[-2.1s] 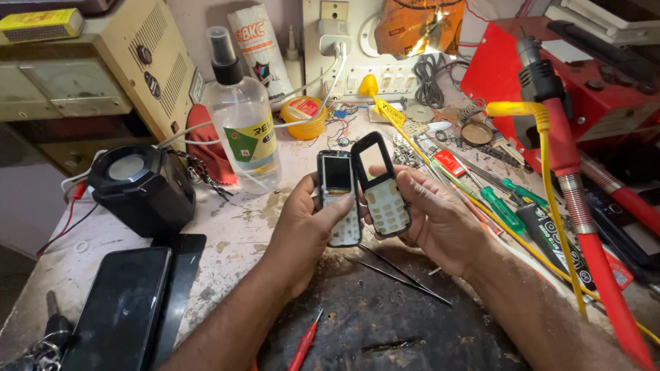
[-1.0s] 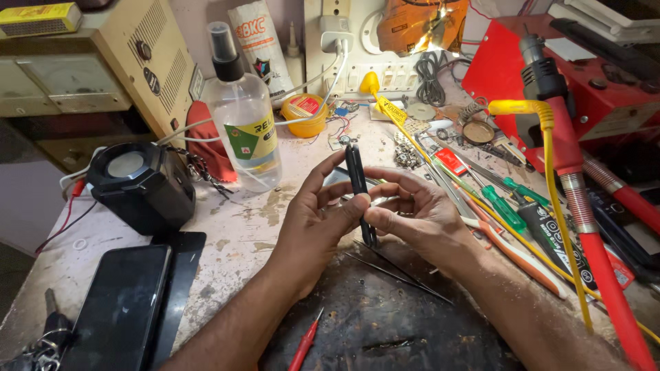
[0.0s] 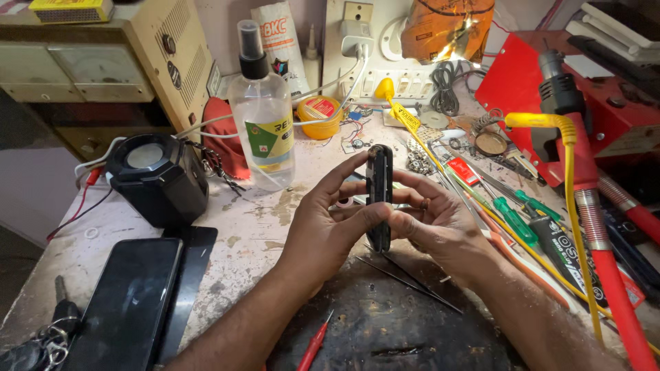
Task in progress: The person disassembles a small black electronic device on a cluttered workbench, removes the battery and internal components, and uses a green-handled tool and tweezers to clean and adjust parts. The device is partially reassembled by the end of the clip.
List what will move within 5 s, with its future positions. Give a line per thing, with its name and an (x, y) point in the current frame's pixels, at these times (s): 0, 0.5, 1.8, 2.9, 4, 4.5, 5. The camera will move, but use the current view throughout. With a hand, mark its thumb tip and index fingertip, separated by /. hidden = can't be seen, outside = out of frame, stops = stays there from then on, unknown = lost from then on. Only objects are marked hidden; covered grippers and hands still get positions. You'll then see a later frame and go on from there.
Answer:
black keypad phone body: (375, 199) (375, 197) (365, 204) (381, 210) (388, 207) (394, 201) (397, 190)
left hand: (385, 211)/(364, 155) (385, 212)/(366, 153) (384, 217)/(357, 165) (374, 207)/(377, 193) (396, 224)/(383, 204) (389, 216)/(392, 187) (382, 203)/(383, 178)
right hand: (394, 216)/(387, 176) (397, 219)/(391, 172) (382, 245)/(380, 191) (395, 210)/(379, 189) (410, 215)/(406, 195) (411, 209)/(412, 179) (420, 195)/(413, 175)

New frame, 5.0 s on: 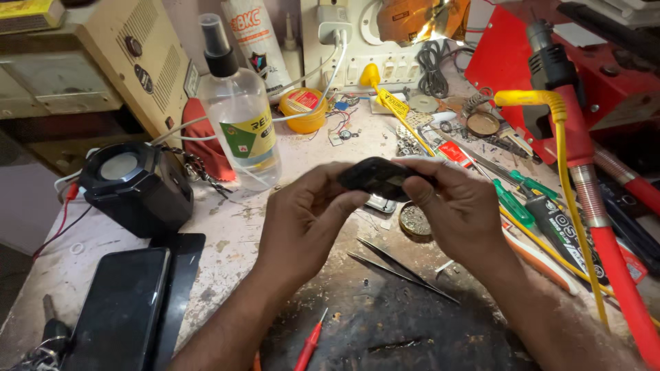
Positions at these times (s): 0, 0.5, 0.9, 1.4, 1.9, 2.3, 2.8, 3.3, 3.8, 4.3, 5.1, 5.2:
black keypad phone body: (379, 179) (377, 196) (380, 186) (375, 195) (374, 182) (369, 196) (372, 198) (369, 200) (377, 206) (310, 192) (342, 239) (346, 238)
metal tweezers: (406, 273) (406, 273) (406, 273) (406, 273) (406, 273) (406, 273) (406, 273) (406, 273) (406, 273) (406, 272) (434, 196) (430, 197)
left hand: (363, 194)/(363, 168) (365, 214)/(370, 179) (373, 211)/(360, 164) (374, 213)/(371, 178) (364, 203)/(361, 173) (373, 214)/(373, 174) (376, 210)/(375, 187) (371, 217)/(366, 187) (378, 219)/(373, 190) (306, 149)/(302, 153) (360, 216)/(353, 192) (354, 215)/(349, 191)
right hand: (405, 182)/(396, 162) (383, 210)/(385, 180) (412, 180)/(413, 163) (390, 205)/(386, 177) (412, 178)/(405, 158) (388, 202)/(387, 174) (387, 206)/(388, 181) (391, 219)/(393, 181) (387, 214)/(395, 192) (390, 286)/(397, 260) (428, 181)/(430, 171) (419, 181)/(424, 172)

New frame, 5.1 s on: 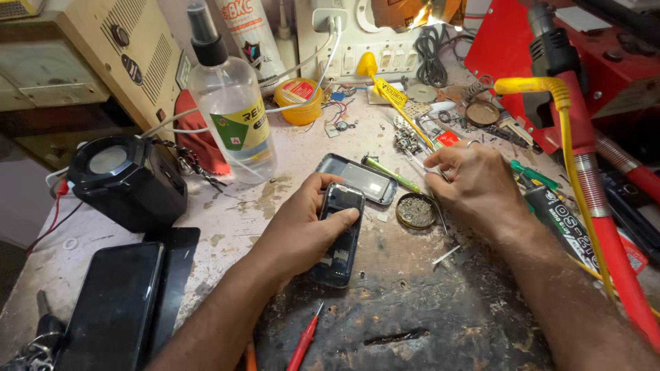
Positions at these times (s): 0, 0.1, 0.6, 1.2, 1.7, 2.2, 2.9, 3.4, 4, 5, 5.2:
metal tweezers: (431, 191) (426, 191) (398, 183) stops
left hand: (355, 211)/(348, 187) (349, 210)/(344, 185) (340, 206)/(334, 182) (342, 204)/(331, 181) (343, 204)/(333, 178) (345, 205)/(339, 180) stops
right hand: (426, 175)/(428, 165) (416, 175)/(422, 166) (377, 226)/(379, 217) (364, 226)/(358, 219) (353, 242)/(351, 230) (354, 240)/(352, 231) (357, 241)/(354, 232) (355, 243)/(355, 233) (357, 255)/(353, 242) (355, 249)/(349, 237) (353, 248)/(348, 237)

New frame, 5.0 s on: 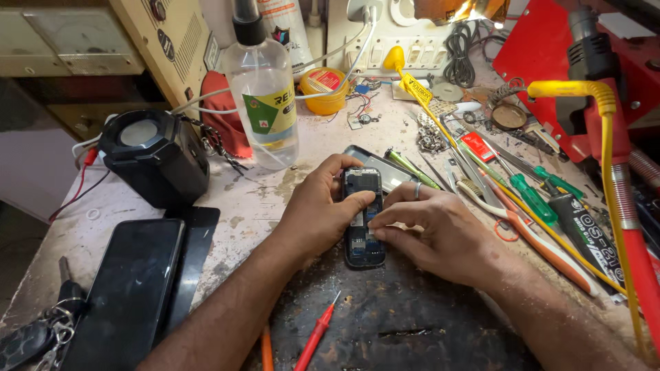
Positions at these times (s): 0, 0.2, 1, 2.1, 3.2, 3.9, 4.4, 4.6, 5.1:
black keypad phone body: (364, 218) (364, 217) (364, 217) (360, 239) (372, 222) stops
green precision screwdriver: (410, 168) (410, 168) (410, 168) (410, 168) (429, 171) (414, 176) (412, 174) (408, 175) (413, 173)
left hand: (372, 196)/(365, 169) (371, 196)/(365, 169) (371, 194)/(365, 167) (380, 217)/(372, 188) (387, 257)/(373, 203) (384, 256)/(374, 183) (383, 256)/(377, 184) (383, 255)/(377, 187) (383, 257)/(380, 196)
right hand: (379, 239)/(374, 226) (378, 237)/(373, 226) (381, 238)/(377, 228) (433, 168)/(430, 153) (415, 187)/(419, 186) (397, 189)/(412, 174) (399, 184)/(405, 176) stops

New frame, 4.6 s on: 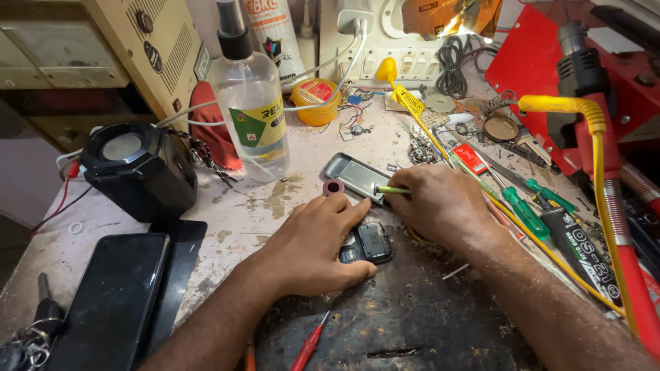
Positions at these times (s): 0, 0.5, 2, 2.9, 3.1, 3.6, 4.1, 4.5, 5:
black keypad phone body: (358, 245) (357, 244) (352, 234) (345, 250) stops
green precision screwdriver: (396, 190) (401, 188) (391, 182) (408, 158) (405, 160) (406, 160) (407, 160) (402, 166) (397, 174)
left hand: (370, 273)/(365, 203) (370, 275)/(367, 212) (367, 221)/(372, 192) (364, 222)/(372, 200) (363, 224)/(371, 199) (365, 226)/(373, 201) (365, 225)/(371, 201) (366, 227)/(372, 200) (365, 229)/(374, 209)
right hand: (388, 197)/(394, 190) (390, 200)/(392, 190) (378, 196)/(376, 189) (400, 169)/(445, 130) (397, 176)/(441, 138) (395, 178)/(438, 140) (397, 177)/(439, 139) (388, 185)/(433, 146) (398, 178)/(435, 148)

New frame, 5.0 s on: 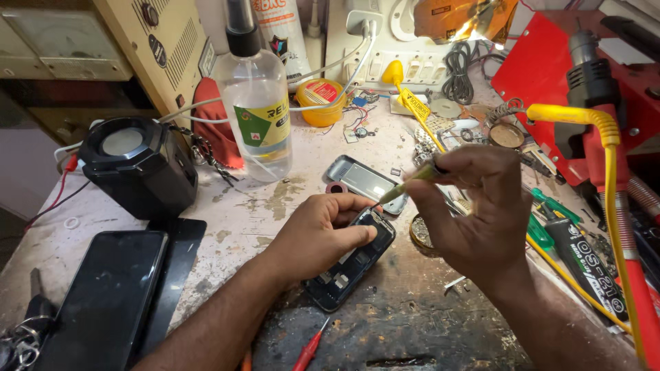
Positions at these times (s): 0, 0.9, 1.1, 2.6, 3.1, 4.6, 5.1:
black keypad phone body: (350, 261) (348, 262) (347, 261) (368, 248) (362, 252) stops
green precision screwdriver: (409, 181) (403, 179) (407, 176) (415, 195) (414, 194) (402, 188) (404, 190)
left hand: (371, 235)/(381, 214) (372, 233)/(378, 217) (372, 231)/(380, 214) (369, 216)/(372, 192) (369, 221)/(373, 203) (379, 222)/(384, 198) (381, 226)/(378, 183)
right hand: (410, 185)/(450, 156) (395, 195)/(430, 164) (391, 196)/(434, 161) (399, 212)/(407, 201) (399, 204)/(404, 196) (384, 197)/(381, 196) (386, 204)/(382, 201)

